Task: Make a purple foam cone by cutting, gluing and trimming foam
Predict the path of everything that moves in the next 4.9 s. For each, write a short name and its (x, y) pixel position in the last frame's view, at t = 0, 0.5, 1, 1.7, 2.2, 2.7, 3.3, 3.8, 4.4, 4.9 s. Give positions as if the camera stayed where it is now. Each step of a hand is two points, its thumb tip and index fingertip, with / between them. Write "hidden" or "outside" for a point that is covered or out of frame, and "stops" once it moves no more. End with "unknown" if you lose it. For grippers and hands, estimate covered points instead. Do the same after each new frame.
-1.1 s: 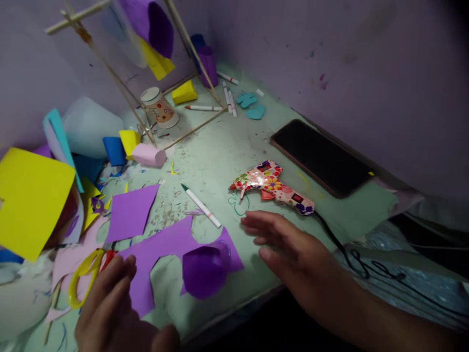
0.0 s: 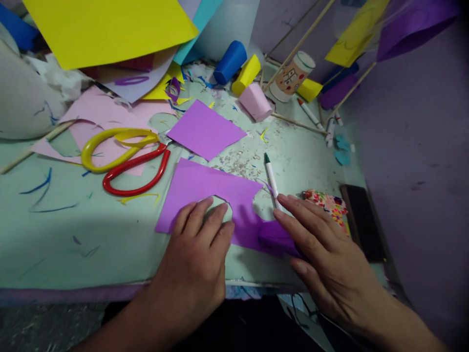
purple foam cone: (278, 238) (298, 239) (298, 239) (287, 194) (321, 197) (316, 189) (288, 183) (290, 181) (280, 181) (279, 180)
purple foam sheet with cutouts: (211, 191) (211, 189) (224, 190) (206, 216) (266, 214) stops
floral hot glue gun: (328, 205) (328, 205) (328, 205) (328, 205) (328, 205) (326, 205) (336, 201) (322, 203) (315, 199) (313, 200)
left hand: (221, 246)/(236, 225) (220, 243)/(236, 226) (217, 225)/(233, 208) (214, 182)/(192, 196) unknown
right hand: (283, 254)/(275, 211) (312, 263)/(301, 204) (367, 273)/(353, 238) (314, 273)/(291, 246) (363, 255)/(346, 238) (336, 225)/(333, 222) (346, 227)/(334, 209) (336, 221)/(324, 197) (329, 215)/(316, 194) (329, 218)/(316, 199)

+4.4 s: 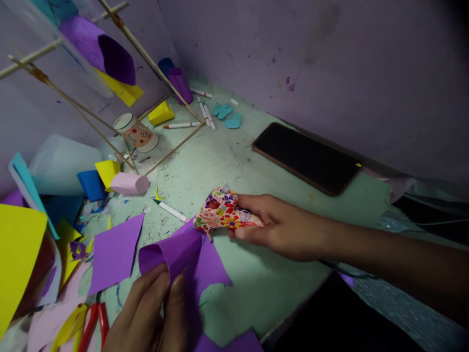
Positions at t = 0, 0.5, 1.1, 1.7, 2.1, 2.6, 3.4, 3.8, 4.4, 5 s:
purple foam cone: (171, 254) (171, 253) (172, 254) (173, 253) (173, 252) (178, 271) (178, 271) (178, 271) (190, 285) (196, 297)
purple foam sheet with cutouts: (196, 282) (196, 282) (196, 282) (196, 282) (196, 282) (196, 282) (192, 302) outside outside (128, 347)
floral hot glue gun: (226, 213) (228, 215) (231, 223) (242, 183) (244, 186) (249, 188) stops
left hand: (177, 280)/(180, 272) (176, 279)/(177, 271) (175, 275)/(176, 274) (181, 275)/(181, 271) (180, 276)/(178, 271) (158, 299)/(150, 313) (155, 348)/(183, 298) outside (203, 309)/(209, 304) (205, 304)/(211, 297)
right hand: (232, 233)/(215, 219) (236, 234)/(220, 220) (240, 244)/(227, 232) (248, 201)/(251, 202) (251, 198)/(270, 208) (256, 220)/(252, 211) outside (249, 252)/(218, 236) (238, 264)/(214, 247) (239, 263)/(215, 246)

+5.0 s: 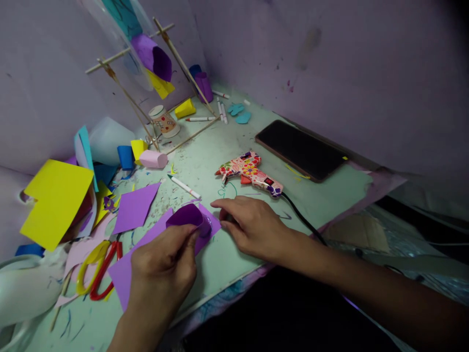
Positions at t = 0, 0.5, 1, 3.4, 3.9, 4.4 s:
purple foam cone: (189, 220) (153, 229) (165, 229) (176, 255) (187, 261) (186, 256)
purple foam sheet with cutouts: (139, 252) (141, 256) (151, 261) (162, 227) (169, 209) (168, 206)
left hand: (195, 231)/(200, 230) (170, 279)/(165, 254) (194, 270)/(188, 251) (168, 262)/(173, 272) (186, 272)/(182, 272) (191, 268)/(187, 272)
right hand: (227, 223)/(210, 207) (185, 242)/(162, 192) (168, 267)/(153, 220) (252, 223)/(240, 196) (219, 259)/(207, 232) (217, 264)/(203, 237)

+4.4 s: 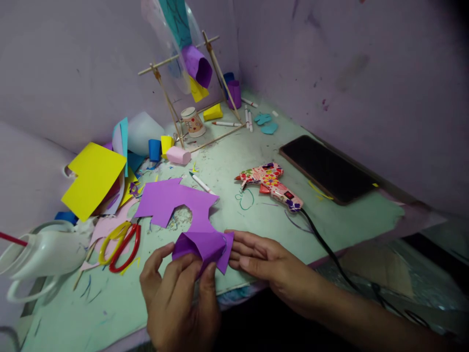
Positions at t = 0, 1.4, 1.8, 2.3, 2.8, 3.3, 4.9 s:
purple foam cone: (201, 249) (201, 241) (205, 235) (206, 234) (216, 233) (209, 242) (214, 235)
left hand: (205, 262)/(202, 264) (201, 249)/(206, 253) (205, 241)/(208, 245) (206, 240)/(208, 244) (180, 254)/(182, 238) (200, 260)/(203, 240) (182, 264)/(182, 244)
right hand: (233, 263)/(220, 236) (246, 247)/(238, 223) (238, 260)/(227, 232) (236, 259)/(229, 228) (261, 225)/(253, 186) (186, 252)/(166, 220) (222, 208)/(215, 168)

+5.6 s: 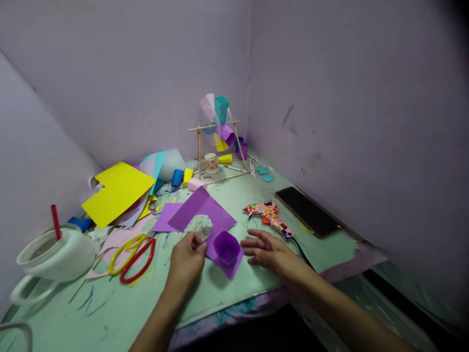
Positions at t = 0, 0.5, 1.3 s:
purple foam cone: (226, 249) (202, 241) (207, 231)
purple foam sheet with cutouts: (205, 213) (178, 209) (174, 209)
left hand: (205, 245)/(202, 249) (187, 226)/(178, 228) (178, 223)/(172, 226)
right hand: (250, 251)/(247, 233) (219, 231)/(210, 230) (202, 228)/(197, 221)

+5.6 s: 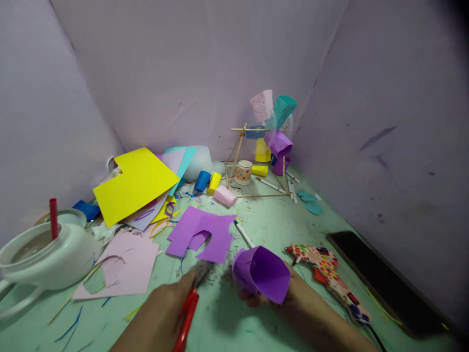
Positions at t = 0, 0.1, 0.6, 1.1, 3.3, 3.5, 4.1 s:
purple foam cone: (262, 274) (262, 267) (262, 265) (227, 296) (229, 281) (259, 324) (242, 324)
purple foam sheet with cutouts: (205, 233) (186, 226) (204, 208) stops
red and yellow scissors: (189, 303) (172, 276) (174, 274) (165, 273) stops
left hand: (187, 292)/(204, 272) (169, 271)/(179, 260) (180, 272)/(177, 260) (237, 331)/(218, 250) (214, 271)/(223, 279) (242, 298)/(251, 308) (205, 280)/(216, 266)
right hand: (250, 273)/(240, 273) (249, 274)/(241, 273) (255, 289)/(244, 275) (252, 336)/(227, 296) (320, 330)/(311, 256) outside/(239, 275) (239, 347)/(233, 309)

